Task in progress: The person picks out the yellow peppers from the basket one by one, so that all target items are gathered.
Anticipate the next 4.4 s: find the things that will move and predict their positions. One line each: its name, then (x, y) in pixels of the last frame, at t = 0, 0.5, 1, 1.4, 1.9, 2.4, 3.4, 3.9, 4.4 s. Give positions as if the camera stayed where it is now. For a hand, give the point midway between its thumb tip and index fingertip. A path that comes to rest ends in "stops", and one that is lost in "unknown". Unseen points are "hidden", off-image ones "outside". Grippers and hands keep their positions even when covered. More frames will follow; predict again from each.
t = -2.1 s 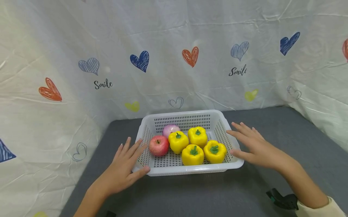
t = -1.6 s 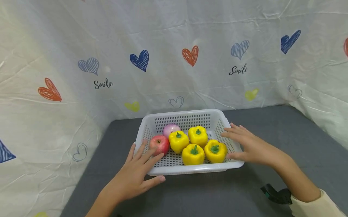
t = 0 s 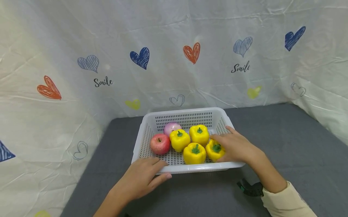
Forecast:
yellow bell pepper: (215, 151) (216, 149) (219, 142) (222, 135) (224, 130) (230, 124) (241, 118) (244, 119) (243, 123)
right hand: (211, 150) (213, 148) (216, 141) (217, 136) (223, 131) (230, 124) (241, 118) (243, 119) (243, 121)

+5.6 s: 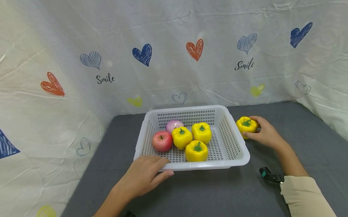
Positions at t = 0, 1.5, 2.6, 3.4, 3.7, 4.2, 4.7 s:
right hand: (246, 126) (217, 124) (200, 135) (200, 135) (201, 132) (201, 128) (202, 125)

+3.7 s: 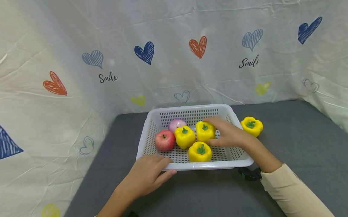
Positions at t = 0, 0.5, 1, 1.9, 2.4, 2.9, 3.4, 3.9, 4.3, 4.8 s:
yellow bell pepper: (206, 131) (206, 128) (207, 126) (213, 125) (223, 119) (235, 115) (250, 108) (266, 107) (270, 110) (272, 117)
left hand: (172, 169) (168, 169) (165, 170) (165, 171) (166, 171) (166, 172) (166, 172) (171, 171) stops
right hand: (204, 132) (204, 128) (206, 125) (212, 123) (224, 117) (236, 112) (252, 106) (266, 105) (271, 106) (275, 114)

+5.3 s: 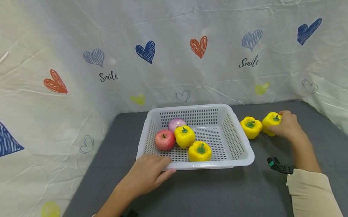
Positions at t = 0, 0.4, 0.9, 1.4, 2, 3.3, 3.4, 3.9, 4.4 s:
right hand: (277, 121) (278, 121) (256, 110) (214, 124) (194, 139) (182, 136) (182, 137) (178, 139) (179, 139)

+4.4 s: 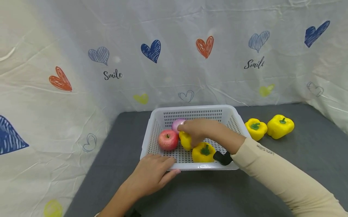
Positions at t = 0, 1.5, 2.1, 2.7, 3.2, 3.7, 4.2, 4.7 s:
yellow bell pepper: (189, 139) (209, 133) (232, 134) (267, 134) (271, 145) (267, 148) stops
right hand: (183, 139) (205, 136) (226, 137) (261, 136) (266, 146) (262, 150) (260, 150) (258, 150)

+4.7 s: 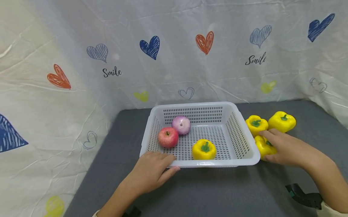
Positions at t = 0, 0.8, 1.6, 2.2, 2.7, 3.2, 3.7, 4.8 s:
yellow bell pepper: (204, 150) (204, 150) (204, 150) (204, 150) (203, 150) (205, 149) (207, 148) (218, 142)
right hand: (258, 147) (254, 137) (212, 148) (202, 150) (200, 152) (200, 150) (203, 150) (216, 143)

